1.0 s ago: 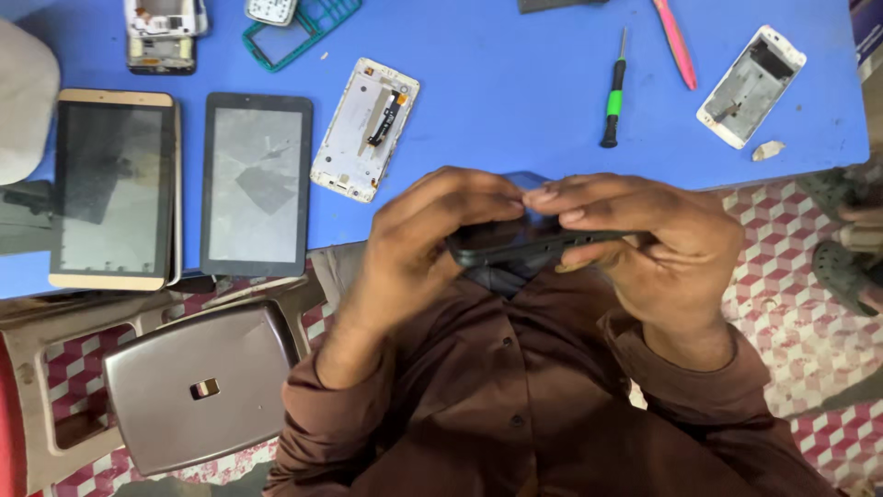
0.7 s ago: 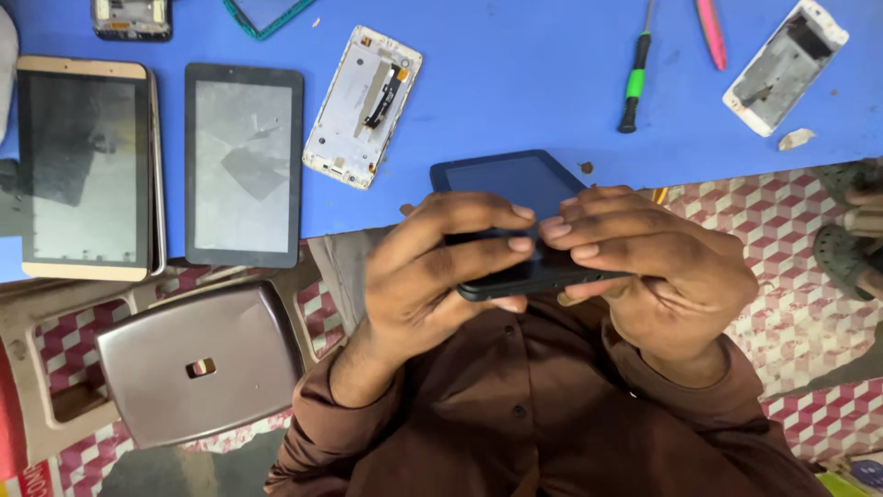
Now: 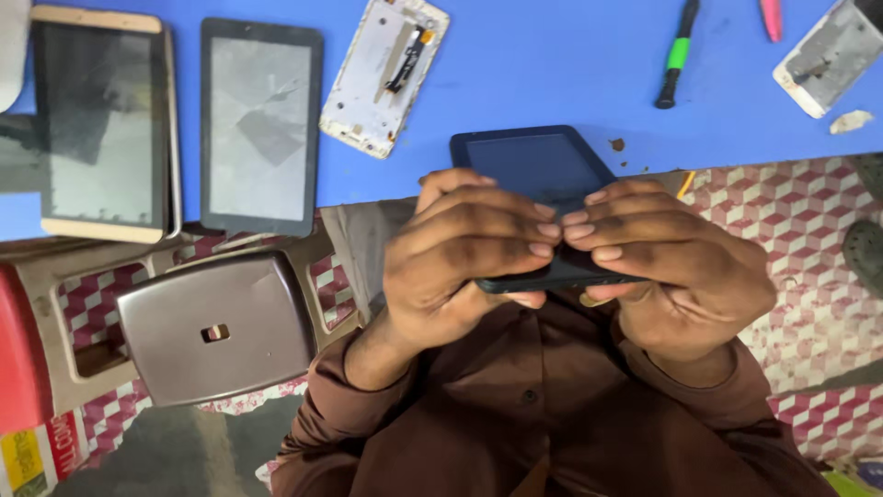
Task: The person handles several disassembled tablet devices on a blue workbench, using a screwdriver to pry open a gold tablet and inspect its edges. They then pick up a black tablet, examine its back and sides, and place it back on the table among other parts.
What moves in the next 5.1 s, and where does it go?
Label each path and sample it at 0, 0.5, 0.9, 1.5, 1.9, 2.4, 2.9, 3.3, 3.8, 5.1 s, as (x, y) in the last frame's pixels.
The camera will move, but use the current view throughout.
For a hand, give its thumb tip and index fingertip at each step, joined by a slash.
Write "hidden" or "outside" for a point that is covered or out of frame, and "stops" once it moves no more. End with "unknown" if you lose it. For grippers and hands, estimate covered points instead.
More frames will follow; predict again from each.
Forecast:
black tablet: (542, 204) (548, 194) (518, 166) (577, 208) (559, 187) (547, 194) (545, 199) (531, 201) (518, 174) (592, 269)
left hand: (538, 297)/(535, 259) (521, 340)/(515, 239) (473, 214)/(476, 171) (468, 211)/(514, 167) (513, 244)/(535, 230) (522, 268)/(543, 254) (540, 315)/(542, 282) (516, 307)/(459, 234) (487, 268)/(473, 210) (525, 306)/(512, 247)
right hand: (585, 294)/(605, 254) (575, 250)/(590, 212) (592, 229)/(615, 203) (644, 263)/(647, 209) (601, 232)/(608, 216) (597, 284)/(613, 244) (587, 312)/(610, 252) (550, 313)/(587, 266) (608, 261)/(593, 208) (600, 269)/(604, 248)

